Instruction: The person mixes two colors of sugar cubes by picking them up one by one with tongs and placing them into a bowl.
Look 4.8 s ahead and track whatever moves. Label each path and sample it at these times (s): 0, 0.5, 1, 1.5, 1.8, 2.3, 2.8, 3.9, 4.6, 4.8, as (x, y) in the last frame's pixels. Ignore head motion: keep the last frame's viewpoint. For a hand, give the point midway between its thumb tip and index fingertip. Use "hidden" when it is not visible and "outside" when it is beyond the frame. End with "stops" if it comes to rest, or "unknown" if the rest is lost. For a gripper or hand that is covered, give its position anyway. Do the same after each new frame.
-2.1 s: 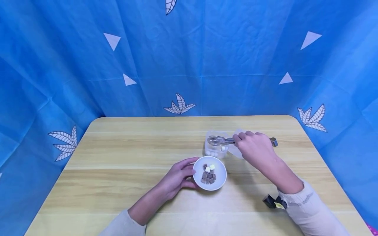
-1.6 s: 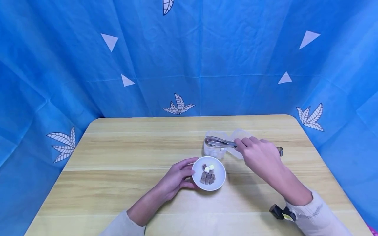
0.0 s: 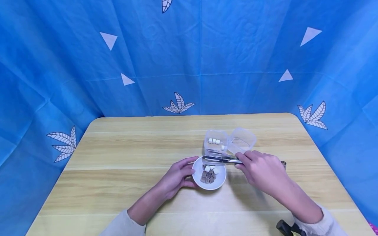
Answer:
metal tongs: (242, 162) (243, 147) (242, 135) (237, 130) (234, 131) (228, 130) (227, 131) (237, 130) (245, 132) (246, 133)
white sugar cube: (223, 147) (223, 147) (223, 147) (223, 147) hidden hidden hidden hidden (215, 139) (215, 140)
right hand: (235, 160) (236, 147) (236, 137) (234, 129) (231, 130) (226, 132) (225, 132) (234, 129) (237, 132) (238, 133)

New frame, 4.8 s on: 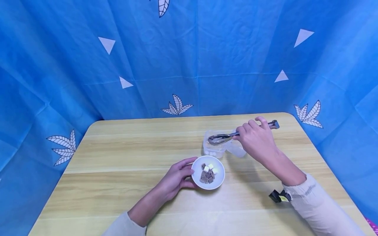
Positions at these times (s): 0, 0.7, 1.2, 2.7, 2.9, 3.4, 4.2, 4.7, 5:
metal tongs: (243, 133) (244, 146) (242, 152) (242, 132) (239, 132) (234, 134) (236, 133) (240, 132) (243, 130)
white sugar cube: (213, 140) (211, 154) (210, 161) (208, 174) stops
right hand: (235, 133) (236, 145) (234, 152) (234, 135) (232, 136) (227, 139) (230, 138) (233, 135) (236, 133)

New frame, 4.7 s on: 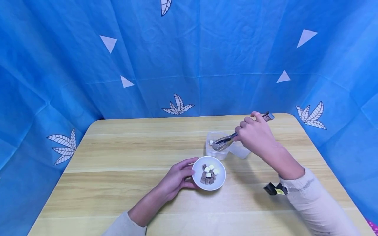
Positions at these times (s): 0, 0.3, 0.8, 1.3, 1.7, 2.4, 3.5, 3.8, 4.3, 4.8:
metal tongs: (242, 132) (245, 131) (247, 131) (244, 140) (246, 144) (248, 137) (241, 133) (239, 133) (237, 136) (238, 137)
white sugar cube: (217, 147) (217, 143) (215, 142) (212, 153) (213, 157) (210, 168) stops
right hand: (235, 136) (238, 134) (239, 134) (237, 143) (238, 147) (240, 140) (234, 137) (232, 139) (230, 142) (231, 143)

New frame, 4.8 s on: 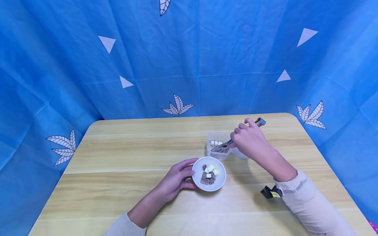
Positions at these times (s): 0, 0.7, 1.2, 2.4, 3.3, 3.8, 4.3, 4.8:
metal tongs: (238, 138) (240, 137) (242, 136) (247, 139) (243, 146) (246, 142) (247, 133) (240, 136)
white sugar cube: hidden hidden (215, 148) (214, 148) (210, 158) (207, 165) stops
right hand: (231, 143) (234, 141) (234, 139) (238, 142) (234, 149) (236, 143) (238, 135) (233, 140)

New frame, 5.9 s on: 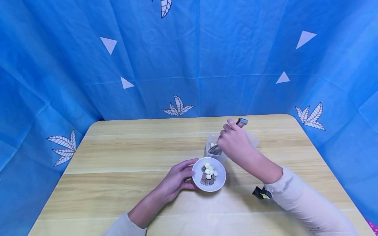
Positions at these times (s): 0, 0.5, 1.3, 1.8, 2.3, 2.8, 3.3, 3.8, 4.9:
metal tongs: (228, 137) (232, 139) (242, 140) (246, 139) (249, 142) (249, 146) (248, 147) (248, 136) (239, 140)
white sugar cube: hidden hidden (215, 151) (215, 149) (215, 152) (214, 159) (210, 165) stops
right hand: (225, 139) (229, 138) (234, 142) (237, 140) (240, 143) (239, 149) (238, 148) (238, 138) (237, 137)

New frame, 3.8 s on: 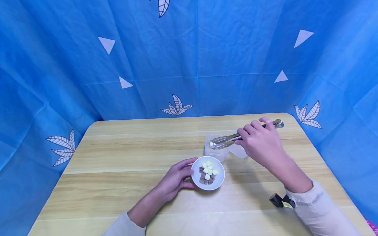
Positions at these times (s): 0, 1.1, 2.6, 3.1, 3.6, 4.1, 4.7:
metal tongs: (246, 134) (238, 138) (242, 139) (245, 138) (249, 139) (247, 145) (244, 147)
white sugar cube: hidden hidden hidden (218, 145) (216, 145) (212, 153) (210, 158)
right hand: (236, 136) (236, 135) (242, 138) (238, 140) (240, 141) (237, 147) (235, 149)

